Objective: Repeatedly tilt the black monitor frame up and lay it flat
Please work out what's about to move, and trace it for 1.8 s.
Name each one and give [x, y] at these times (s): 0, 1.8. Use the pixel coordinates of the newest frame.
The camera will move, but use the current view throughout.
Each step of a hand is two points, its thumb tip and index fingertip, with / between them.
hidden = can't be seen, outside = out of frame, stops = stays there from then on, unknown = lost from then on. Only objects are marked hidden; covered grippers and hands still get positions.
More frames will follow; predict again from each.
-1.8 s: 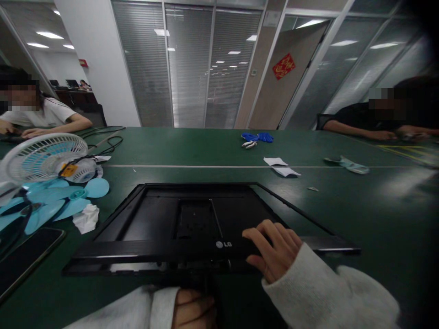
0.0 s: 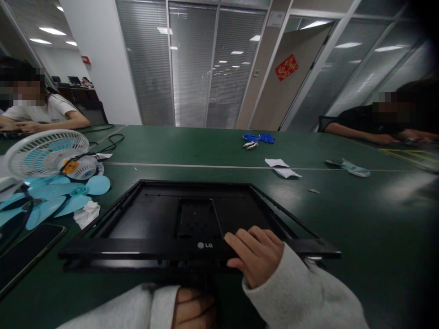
left hand: outside/[218, 315] [198, 300]/[211, 269]
right hand: [230, 267]/[225, 239] [214, 273]/[208, 239]

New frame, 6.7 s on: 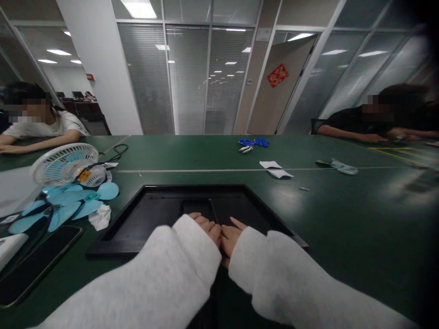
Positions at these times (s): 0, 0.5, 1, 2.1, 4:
black LG monitor frame: [197, 218] [197, 218] [216, 196] [309, 201] [316, 199]
left hand: [218, 236]/[218, 225] [231, 321]/[238, 272] [221, 297]/[230, 280] [220, 294]/[227, 271] [221, 297]/[229, 271]
right hand: [216, 242]/[211, 232] [221, 245]/[211, 229] [227, 225]/[229, 209] [289, 204]/[301, 206] [309, 205]/[319, 200]

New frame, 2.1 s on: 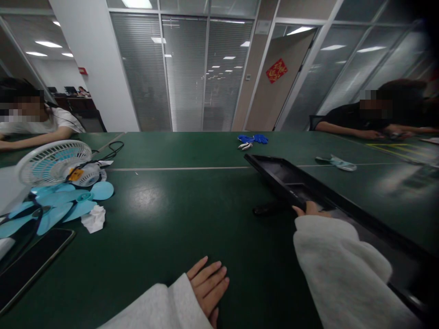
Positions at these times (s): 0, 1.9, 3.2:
right hand: [294, 204]/[306, 206] [316, 206]/[325, 200] [287, 210]/[285, 200]

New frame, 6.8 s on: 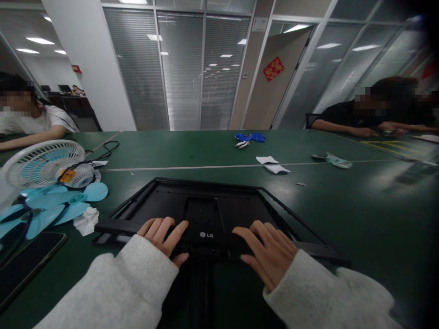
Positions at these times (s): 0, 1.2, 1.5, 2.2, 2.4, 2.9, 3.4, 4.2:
left hand: [180, 246]/[186, 222] [168, 227]/[177, 218] [167, 224]/[177, 216] [166, 224]/[174, 217] [163, 224]/[170, 218] [156, 225]/[167, 219] [154, 228]/[166, 221] [153, 227]/[166, 222]
right hand: [247, 251]/[236, 233] [255, 240]/[238, 228] [255, 238]/[239, 226] [255, 236]/[236, 223] [254, 236]/[235, 224] [244, 238]/[232, 225] [243, 237]/[231, 225] [246, 239]/[230, 226]

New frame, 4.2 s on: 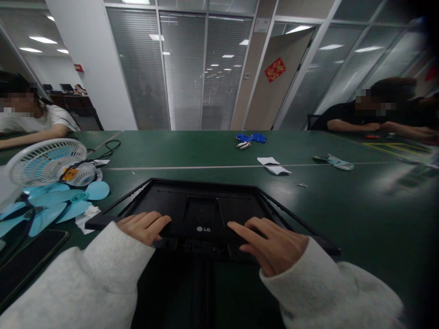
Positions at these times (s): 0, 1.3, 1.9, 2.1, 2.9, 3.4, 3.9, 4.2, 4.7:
left hand: [155, 225]/[168, 220] [158, 225]/[169, 218] [158, 227]/[170, 221] [159, 225]/[170, 219] [167, 221]/[174, 216] [166, 222]/[174, 218] [159, 228]/[169, 221] [156, 235]/[171, 227] [158, 241]/[169, 236]
right hand: [247, 238]/[231, 225] [243, 237]/[231, 224] [245, 239]/[232, 227] [248, 237]/[233, 224] [254, 234]/[238, 221] [253, 236]/[237, 224] [245, 238]/[231, 226] [244, 245]/[230, 231] [245, 255]/[229, 239]

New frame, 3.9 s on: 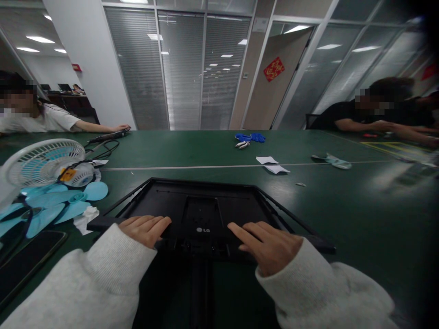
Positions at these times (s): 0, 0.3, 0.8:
left hand: [159, 228]/[169, 221] [155, 235]/[170, 227] [158, 241]/[168, 236]
right hand: [245, 237]/[231, 226] [244, 244]/[229, 230] [245, 254]/[228, 238]

